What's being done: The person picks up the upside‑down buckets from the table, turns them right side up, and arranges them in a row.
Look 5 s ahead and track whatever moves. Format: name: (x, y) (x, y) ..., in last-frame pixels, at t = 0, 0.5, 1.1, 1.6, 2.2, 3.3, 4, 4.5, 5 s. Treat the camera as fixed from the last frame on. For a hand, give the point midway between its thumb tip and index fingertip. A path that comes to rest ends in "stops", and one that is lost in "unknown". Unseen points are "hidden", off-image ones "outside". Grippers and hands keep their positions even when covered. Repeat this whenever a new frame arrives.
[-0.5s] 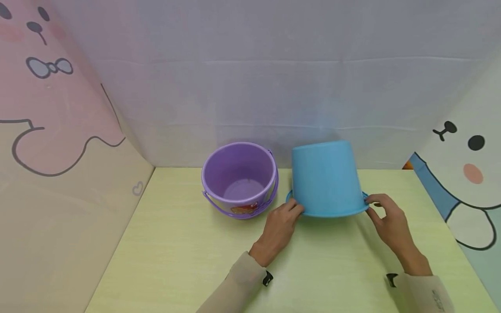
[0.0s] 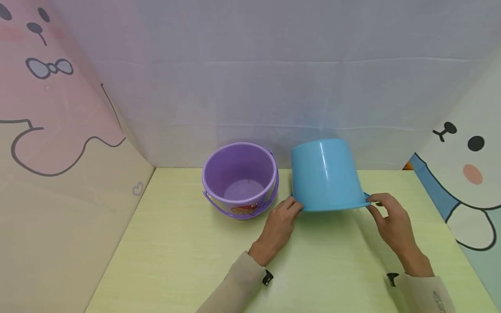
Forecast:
blue plastic bucket: (326, 177) (327, 176) (327, 181) (327, 184) (327, 185) (332, 190) (335, 194) stops
left hand: (301, 211) (301, 209) (300, 206) (299, 204) (299, 204) (300, 206) (300, 205) stops
right hand: (368, 204) (369, 202) (369, 198) (373, 198) (360, 211) (369, 206) (375, 201) (379, 194) (379, 199)

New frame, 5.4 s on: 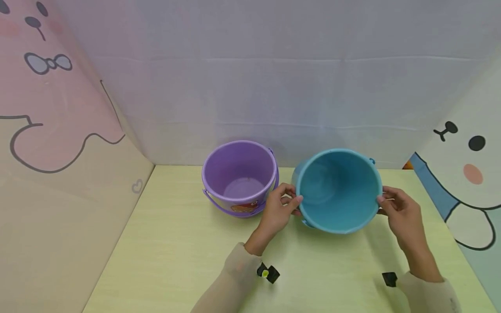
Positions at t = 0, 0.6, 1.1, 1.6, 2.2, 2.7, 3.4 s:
blue plastic bucket: (337, 191) (338, 184) (336, 181) (335, 179) (333, 177) stops
left hand: (300, 196) (299, 192) (298, 188) (299, 184) (298, 180) stops
right hand: (379, 191) (377, 181) (373, 176) (373, 173) (370, 169) (368, 166) (367, 165)

